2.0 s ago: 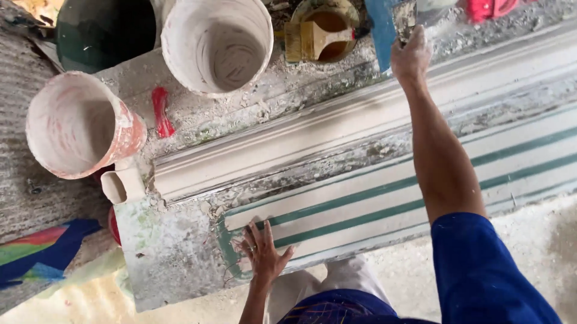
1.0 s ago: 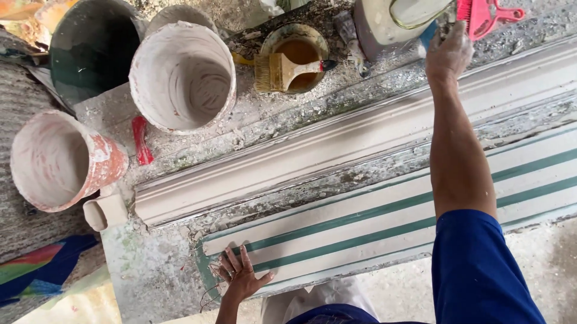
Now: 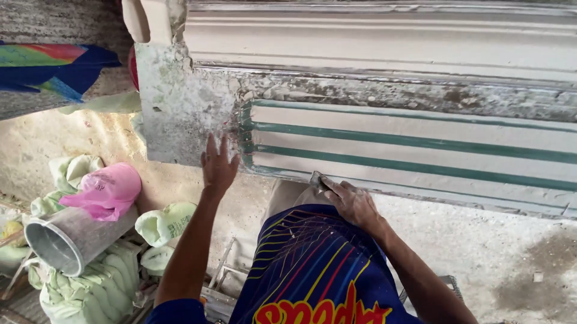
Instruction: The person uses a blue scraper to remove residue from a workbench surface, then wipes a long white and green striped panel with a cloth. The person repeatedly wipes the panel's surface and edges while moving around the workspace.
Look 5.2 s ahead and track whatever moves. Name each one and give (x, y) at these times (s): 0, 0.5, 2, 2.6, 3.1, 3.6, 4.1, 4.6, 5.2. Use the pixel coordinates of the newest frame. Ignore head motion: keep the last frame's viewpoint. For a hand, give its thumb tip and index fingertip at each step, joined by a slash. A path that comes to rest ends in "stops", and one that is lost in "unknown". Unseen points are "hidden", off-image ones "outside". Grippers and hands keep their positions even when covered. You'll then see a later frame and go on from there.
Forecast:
metal putty knife with red-brown handle: (326, 186) (311, 198) (426, 209) outside outside outside outside outside outside
long white and green striped panel: (415, 155) (380, 149) (412, 42) (412, 42) (412, 42) (412, 42) outside outside outside
left hand: (244, 154)/(230, 134) (242, 155)/(241, 159) (372, 179)/(386, 149) (470, 198)/(500, 154) unknown
right hand: (329, 189)/(325, 179) (305, 202)/(308, 194) (441, 209)/(425, 199) outside outside outside outside outside outside

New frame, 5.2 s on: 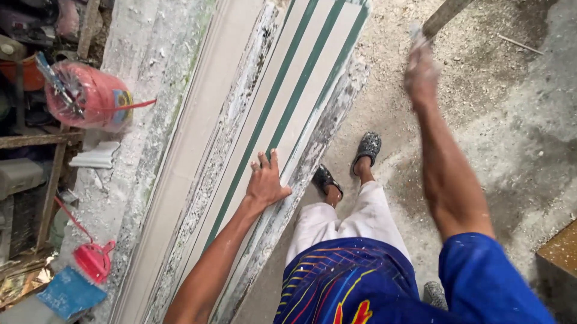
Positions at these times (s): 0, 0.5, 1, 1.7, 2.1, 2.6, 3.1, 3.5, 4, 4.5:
metal putty knife with red-brown handle: (418, 47) (408, 67) (372, 103) (329, 145) (388, 40) outside (381, 21) (383, 23) (369, 16) outside
long white and green striped panel: (257, 162) (257, 162) (257, 162) (257, 162) (257, 162) (259, 171) (252, 181) (253, 178) (263, 180) (271, 172)
left hand: (293, 190)/(275, 150) (291, 188)/(275, 151) (291, 192)/(275, 153) (282, 169)/(261, 144) (277, 136)/(251, 119) (263, 103)/(246, 115) (271, 93)/(247, 100) (267, 91)/(242, 95) (267, 92)/(242, 98) (270, 96)/(249, 101)
right hand: (398, 63)/(393, 57) (390, 72)/(394, 65) (308, 214)/(307, 216) (328, 155)/(328, 143) (391, 30)/(381, 53) outside (372, 31)/(374, 19) (378, 32)/(379, 23) (365, 29)/(358, 20) outside

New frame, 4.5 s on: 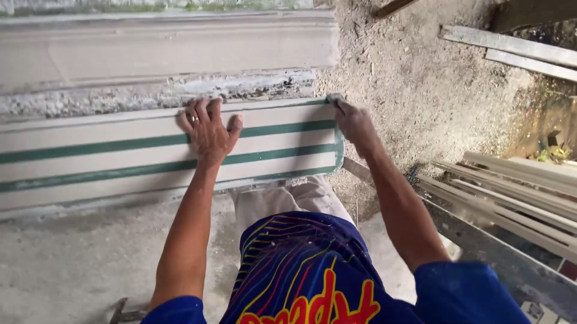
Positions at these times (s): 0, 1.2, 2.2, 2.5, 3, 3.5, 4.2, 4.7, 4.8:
metal putty knife with red-brown handle: (339, 105) (348, 191) (269, 119) (298, 112) (260, 122) (220, 137) (19, 154) outside outside
long white and green striped panel: (162, 155) (175, 34) stops
left hand: (238, 119)/(219, 101) (239, 116)/(220, 102) (159, 154)/(130, 152) (156, 153)/(125, 154) (162, 152)/(123, 156) (92, 154)/(56, 174) (77, 171)/(44, 179) (76, 172)/(49, 175) (75, 174)/(50, 175)
right hand: (333, 119)/(332, 112) (357, 171)/(343, 181) (278, 126)/(272, 113) (302, 124)/(293, 113) (258, 128)/(261, 118) (216, 141)/(204, 128) (23, 164)/(35, 149) outside outside

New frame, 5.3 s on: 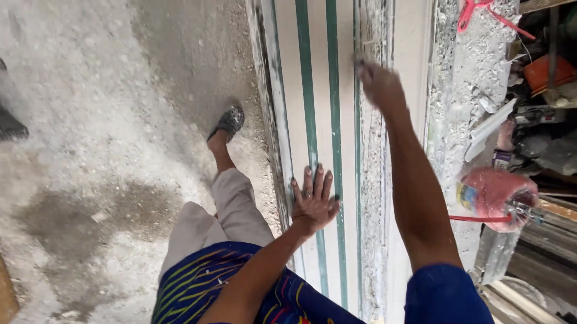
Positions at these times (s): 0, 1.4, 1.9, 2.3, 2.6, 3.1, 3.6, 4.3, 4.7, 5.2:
metal putty knife with red-brown handle: (363, 70) outside outside outside outside outside outside outside outside outside
left hand: (340, 200)/(329, 170) outside outside outside outside outside outside outside outside outside
right hand: (361, 74)/(360, 77) outside outside outside outside outside outside outside outside outside

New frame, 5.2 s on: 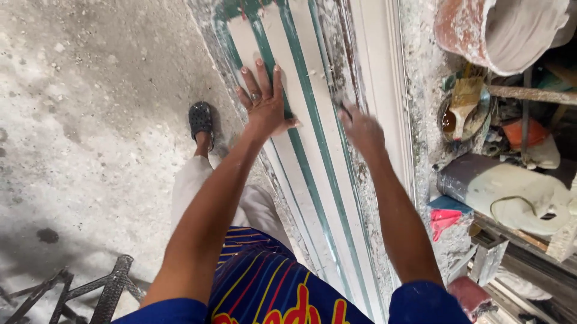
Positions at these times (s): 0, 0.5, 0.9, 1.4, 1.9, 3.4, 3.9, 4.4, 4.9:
metal putty knife with red-brown handle: (343, 108) (327, 72) (321, 24) (335, 55) (335, 111) (316, 285) (306, 284) outside outside
long white and green striped panel: (311, 167) (311, 167) (311, 167) (311, 167) (301, 172) (313, 190) (319, 212) (344, 259) (344, 259)
left hand: (298, 124)/(277, 68) (295, 123)/(278, 70) (297, 125)/(278, 72) (298, 125)/(278, 72) (292, 127)/(276, 74) (272, 130)/(253, 131) unknown
right hand: (339, 115)/(344, 109) (323, 77)/(331, 75) (315, 31)/(324, 34) (326, 54)/(329, 53) (334, 128)/(339, 115) (332, 289)/(317, 281) (322, 285)/(313, 280) outside/(276, 323) outside

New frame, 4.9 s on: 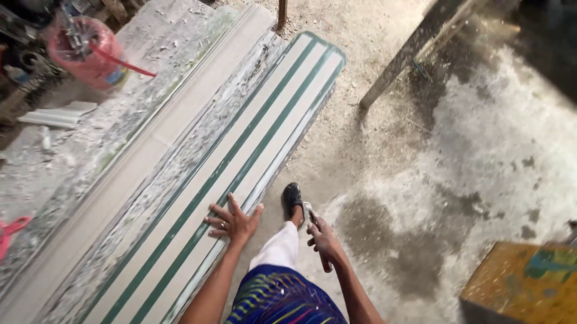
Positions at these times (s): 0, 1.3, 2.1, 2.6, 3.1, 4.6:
metal putty knife with red-brown handle: (316, 229) (315, 90) (284, 148) (258, 186) (237, 215) outside
long white and green striped panel: (207, 198) (255, 135) (228, 129) (215, 142) (195, 160) (132, 247)
left hand: (259, 206)/(226, 196) (271, 151)/(256, 159) (272, 159)/(260, 160) (251, 190)/(236, 199) (246, 206)/(232, 222) outside
right hand: (310, 224)/(310, 216) (328, 86)/(312, 93) (294, 149)/(284, 151) (269, 187)/(259, 180) (249, 217)/(241, 207) outside

